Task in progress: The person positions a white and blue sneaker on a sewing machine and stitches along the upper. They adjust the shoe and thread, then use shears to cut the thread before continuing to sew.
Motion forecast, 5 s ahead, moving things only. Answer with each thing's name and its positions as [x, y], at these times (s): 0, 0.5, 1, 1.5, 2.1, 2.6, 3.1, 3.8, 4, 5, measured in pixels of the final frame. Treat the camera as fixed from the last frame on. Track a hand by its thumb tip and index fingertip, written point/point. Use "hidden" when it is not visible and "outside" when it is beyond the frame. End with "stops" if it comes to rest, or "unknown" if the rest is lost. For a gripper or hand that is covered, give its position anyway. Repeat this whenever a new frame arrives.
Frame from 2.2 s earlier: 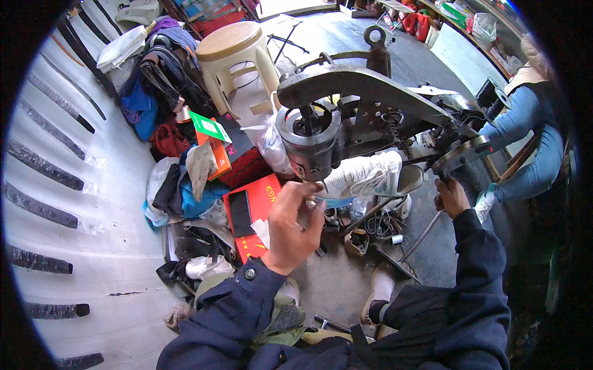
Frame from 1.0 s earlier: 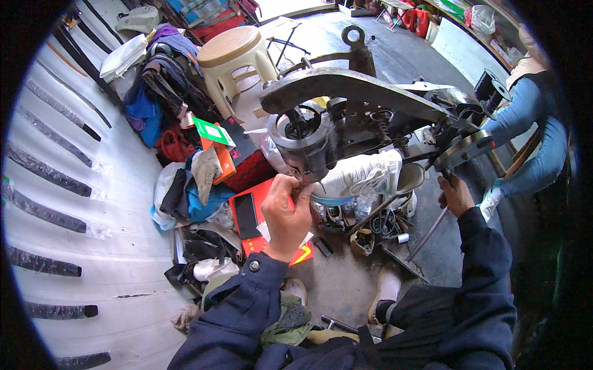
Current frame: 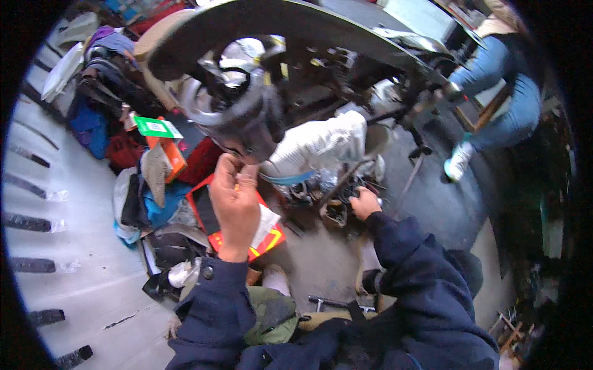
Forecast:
large black-handled shears: [355, 192] [358, 206] [321, 243] [300, 229] [297, 224] [295, 221] [332, 242] [360, 187] hidden hidden
left hand: [254, 163]/[253, 164] [257, 167]/[255, 166] [262, 160]/[264, 162] [263, 162]/[264, 167] [264, 164]/[261, 170] [265, 165]/[261, 170] [200, 164]/[201, 164] [261, 185]/[229, 128] [286, 182]/[247, 120] [291, 180]/[255, 141]
right hand: [352, 198]/[357, 193] [351, 201]/[354, 208] [342, 243]/[308, 270] [327, 211]/[289, 260] [324, 208]/[288, 257] [321, 207]/[286, 255] [320, 252]/[333, 253] [355, 192]/[364, 186] [374, 176]/[380, 169] [407, 135]/[411, 123]

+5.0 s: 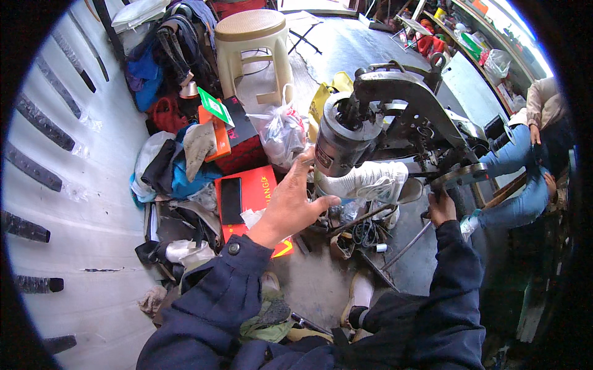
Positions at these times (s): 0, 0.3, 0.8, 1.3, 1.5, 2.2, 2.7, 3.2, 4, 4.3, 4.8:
left hand: [334, 200]/[316, 156] [333, 201]/[321, 164] [332, 197]/[322, 160] [331, 194]/[324, 161] [331, 194]/[327, 164] [330, 192]/[327, 167] [329, 190]/[322, 161] [330, 189]/[321, 162] [330, 205]/[296, 156] [358, 210]/[327, 149] [349, 199]/[333, 159]
right hand: [429, 195]/[435, 186] [441, 191]/[442, 184] [466, 189]/[468, 182] [479, 180]/[478, 177] [464, 191]/[464, 187] [462, 191]/[462, 189] [481, 181]/[479, 180] [450, 190]/[448, 188] [433, 198]/[433, 197] [433, 198]/[433, 198] [433, 195]/[431, 193]

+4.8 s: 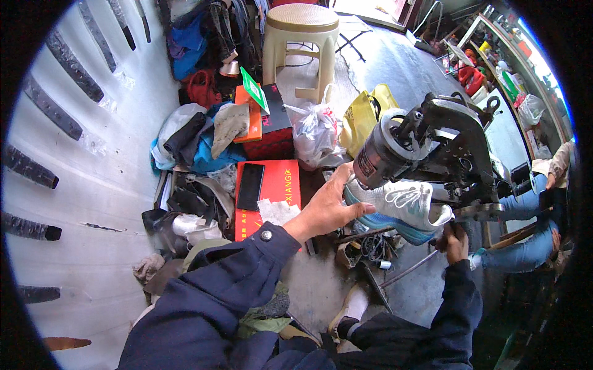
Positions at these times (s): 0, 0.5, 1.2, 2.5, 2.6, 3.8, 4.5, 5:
left hand: [374, 210]/[365, 167] [374, 213]/[363, 168] [373, 214]/[360, 169] [337, 166]/[353, 166] [338, 168]/[351, 165] [335, 182]/[345, 168] [339, 217]/[354, 193] [352, 196]/[362, 150]
right hand: [447, 224]/[446, 221] [477, 225]/[482, 219] [476, 227]/[477, 223] [443, 224]/[442, 222] [444, 223]/[443, 222] [473, 225]/[474, 227] [441, 226]/[442, 223] [442, 225]/[442, 223]

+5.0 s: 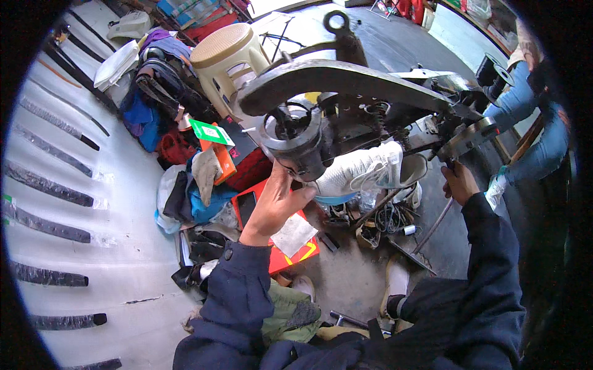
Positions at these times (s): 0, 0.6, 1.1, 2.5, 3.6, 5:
left hand: [312, 194]/[306, 145] [330, 182]/[292, 153] [332, 195]/[323, 170] [328, 191]/[316, 166] [296, 171]/[310, 161] [329, 191]/[316, 163]
right hand: [443, 169]/[444, 166] [446, 167]/[446, 169] [445, 167]/[446, 170] [458, 165]/[457, 166] [446, 168]/[446, 164] [495, 137]/[495, 138]

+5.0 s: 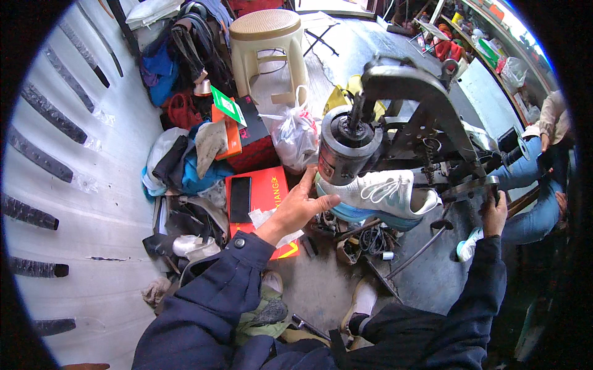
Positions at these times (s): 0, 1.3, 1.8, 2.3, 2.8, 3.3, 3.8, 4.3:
left hand: [339, 199]/[329, 168] [355, 204]/[325, 147] [359, 209]/[329, 154] [359, 199]/[339, 159] [334, 194]/[335, 159] [347, 205]/[328, 161] [348, 206]/[333, 174] [346, 205]/[334, 174]
right hand: [491, 194]/[491, 195] [439, 207]/[439, 205] [493, 192]/[492, 194] [442, 207]/[442, 205] [441, 207]/[442, 205] [478, 196]/[476, 193] [442, 215]/[439, 215] [474, 200]/[474, 198]

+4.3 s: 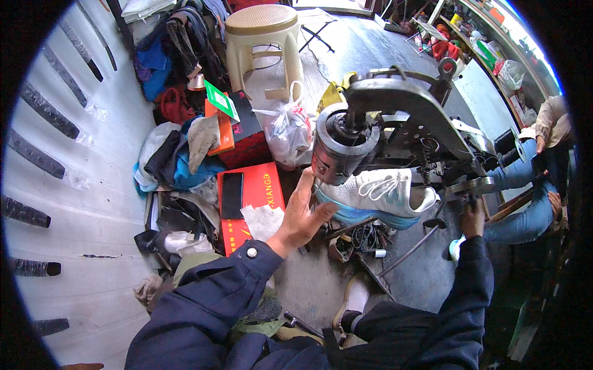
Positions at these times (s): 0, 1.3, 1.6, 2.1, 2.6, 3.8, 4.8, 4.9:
white and blue sneaker: [378, 195] [374, 194] [373, 194] [372, 193] [371, 191] stops
left hand: [339, 203]/[328, 171] [338, 200]/[329, 166] [335, 200]/[327, 164] [300, 157]/[323, 153] [308, 172]/[328, 166] [312, 177]/[325, 157] [321, 209]/[319, 175] [328, 201]/[319, 159]
right hand: [468, 199]/[468, 198] [456, 201]/[454, 200] [480, 197]/[479, 194] [430, 207]/[432, 203] [485, 191]/[484, 189] [439, 202]/[438, 200] [431, 209]/[435, 197] [432, 208]/[436, 196]

